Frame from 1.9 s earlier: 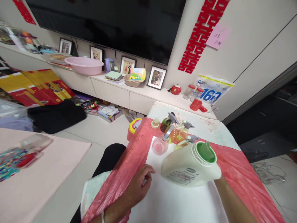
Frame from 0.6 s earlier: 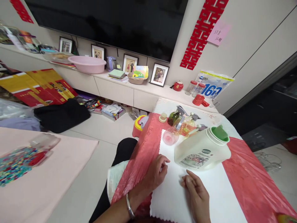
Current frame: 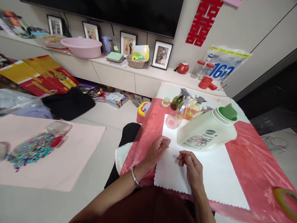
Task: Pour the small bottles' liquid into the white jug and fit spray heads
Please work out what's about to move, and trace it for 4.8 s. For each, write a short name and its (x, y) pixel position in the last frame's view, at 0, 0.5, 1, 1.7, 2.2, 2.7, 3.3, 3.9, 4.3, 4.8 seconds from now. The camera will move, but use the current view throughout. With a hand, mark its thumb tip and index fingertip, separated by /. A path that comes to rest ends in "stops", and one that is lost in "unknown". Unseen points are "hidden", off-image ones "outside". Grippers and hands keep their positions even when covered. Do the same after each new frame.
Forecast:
white jug with green spout: (206, 131) (206, 131) (206, 131) (224, 133) (237, 135) stops
left hand: (169, 141)/(170, 143) (171, 144)/(167, 159) (170, 146)/(165, 159) (171, 146)/(165, 159) (171, 143)/(167, 158) (174, 141)/(169, 156) (173, 143)/(169, 157) (174, 144)/(169, 157) (175, 145)/(169, 158) (176, 145)/(169, 158)
right hand: (187, 156)/(180, 154) (183, 153)/(176, 167) (220, 144)/(230, 137) unknown

